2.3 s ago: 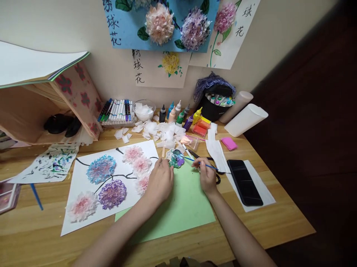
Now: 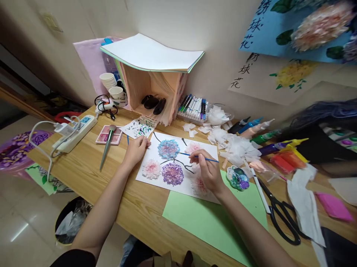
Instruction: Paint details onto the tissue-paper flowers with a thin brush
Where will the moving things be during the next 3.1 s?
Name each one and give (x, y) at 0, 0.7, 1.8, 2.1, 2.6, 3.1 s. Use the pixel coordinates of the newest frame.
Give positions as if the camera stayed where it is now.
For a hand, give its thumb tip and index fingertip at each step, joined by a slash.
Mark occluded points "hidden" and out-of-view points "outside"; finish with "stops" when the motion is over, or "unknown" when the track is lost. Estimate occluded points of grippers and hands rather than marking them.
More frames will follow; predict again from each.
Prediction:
thin blue paintbrush: (199, 157) (194, 156) (197, 153) (195, 151) stops
right hand: (199, 155)/(190, 159) (193, 154)/(186, 159) (196, 151)/(190, 153) (195, 148)/(189, 151) stops

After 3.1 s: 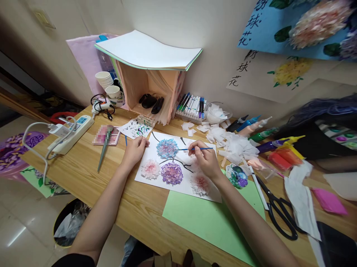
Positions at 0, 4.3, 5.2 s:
thin blue paintbrush: (195, 149) (165, 195) (128, 141)
left hand: (146, 137)/(149, 144) (94, 160)/(105, 159) (110, 157)/(119, 157)
right hand: (195, 146)/(190, 151) (213, 255)/(218, 255) (252, 135)/(246, 136)

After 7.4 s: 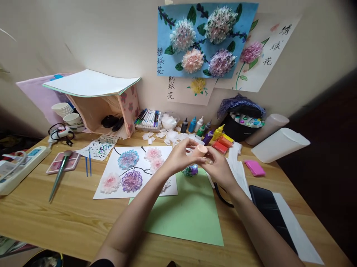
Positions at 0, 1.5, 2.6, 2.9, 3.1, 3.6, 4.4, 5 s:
peach paint squeeze bottle: (200, 152) (196, 153) (192, 149) (192, 149) (196, 148) (201, 146) (197, 134) (195, 127)
left hand: (207, 161)/(199, 147) (202, 160)/(202, 154) (200, 154)/(198, 148) (200, 154)/(199, 148) (200, 152)/(198, 143) (205, 146)/(212, 140) (196, 122)/(197, 124) (188, 118)/(185, 116)
right hand: (196, 159)/(197, 152) (192, 160)/(194, 153) (190, 158)/(188, 148) (191, 156)/(190, 148) (192, 153)/(193, 145) (205, 139)/(204, 141) (231, 136)/(225, 133) (234, 133)/(229, 132)

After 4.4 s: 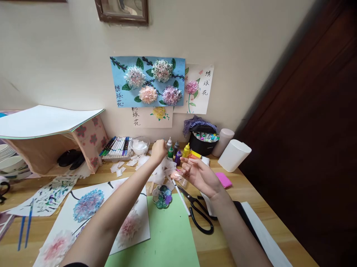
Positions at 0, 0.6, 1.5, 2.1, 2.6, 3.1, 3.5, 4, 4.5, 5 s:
peach paint squeeze bottle: (166, 159) (165, 151) stops
black paint squeeze bottle: (155, 150) (155, 149) (177, 165) (162, 180) (159, 181) (160, 184) (160, 185) (166, 181) (162, 185) (162, 187)
left hand: (164, 147)/(166, 148) (156, 144)/(154, 142) (160, 184)/(158, 173) (164, 186)/(163, 178) (162, 185)/(160, 179) (164, 192)/(158, 186) (165, 194)/(161, 186) (166, 190)/(166, 182) (164, 195)/(163, 187) (165, 197)/(162, 189)
right hand: (189, 160)/(182, 158) (190, 158)/(185, 157) (180, 164)/(179, 165) (160, 187)/(159, 181) (157, 192)/(157, 182) (159, 193)/(160, 187) (158, 194)/(161, 188) (162, 192)/(167, 182) (158, 195)/(164, 189) (157, 197)/(164, 192)

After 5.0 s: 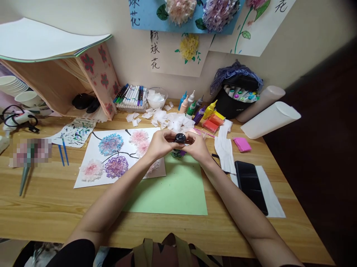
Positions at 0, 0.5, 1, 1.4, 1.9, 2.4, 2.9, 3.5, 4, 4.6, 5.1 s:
left hand: (185, 147)/(182, 140) (189, 143)/(186, 135) (194, 143)/(184, 132) (194, 145)/(192, 135) (193, 148)/(193, 138) (194, 148)/(193, 140) (192, 148)/(192, 141) (191, 147)/(192, 141) (190, 147)/(192, 140) (192, 144)/(194, 134) (190, 149)/(193, 143)
right hand: (176, 146)/(183, 143) (179, 144)/(186, 139) (183, 145)/(180, 135) (184, 145)/(180, 139) (186, 147)/(180, 141) (185, 147)/(180, 141) (184, 147)/(179, 141) (184, 146)/(180, 141) (182, 147)/(180, 141) (185, 144)/(182, 140) (188, 147)/(184, 143)

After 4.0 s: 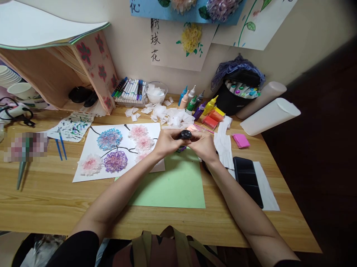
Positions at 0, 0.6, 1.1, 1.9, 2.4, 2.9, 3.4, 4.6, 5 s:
black paint squeeze bottle: (185, 135) (187, 133) (186, 137) (186, 138) (186, 138) (184, 138) (184, 140) (195, 131) (195, 125)
left hand: (190, 142)/(192, 136) (192, 139)/(194, 129) (189, 144)/(193, 138) (190, 144)/(194, 139) (190, 144)/(193, 139) (193, 149)/(195, 128) (192, 145)/(196, 139) (187, 130)/(189, 120) (189, 133)/(187, 121)
right hand: (182, 142)/(179, 137) (185, 139)/(181, 135) (188, 142)/(183, 138) (189, 142)/(184, 140) (188, 142)/(184, 140) (186, 141)/(181, 140) (191, 143)/(187, 140) (194, 133)/(197, 131) (199, 125)/(198, 125)

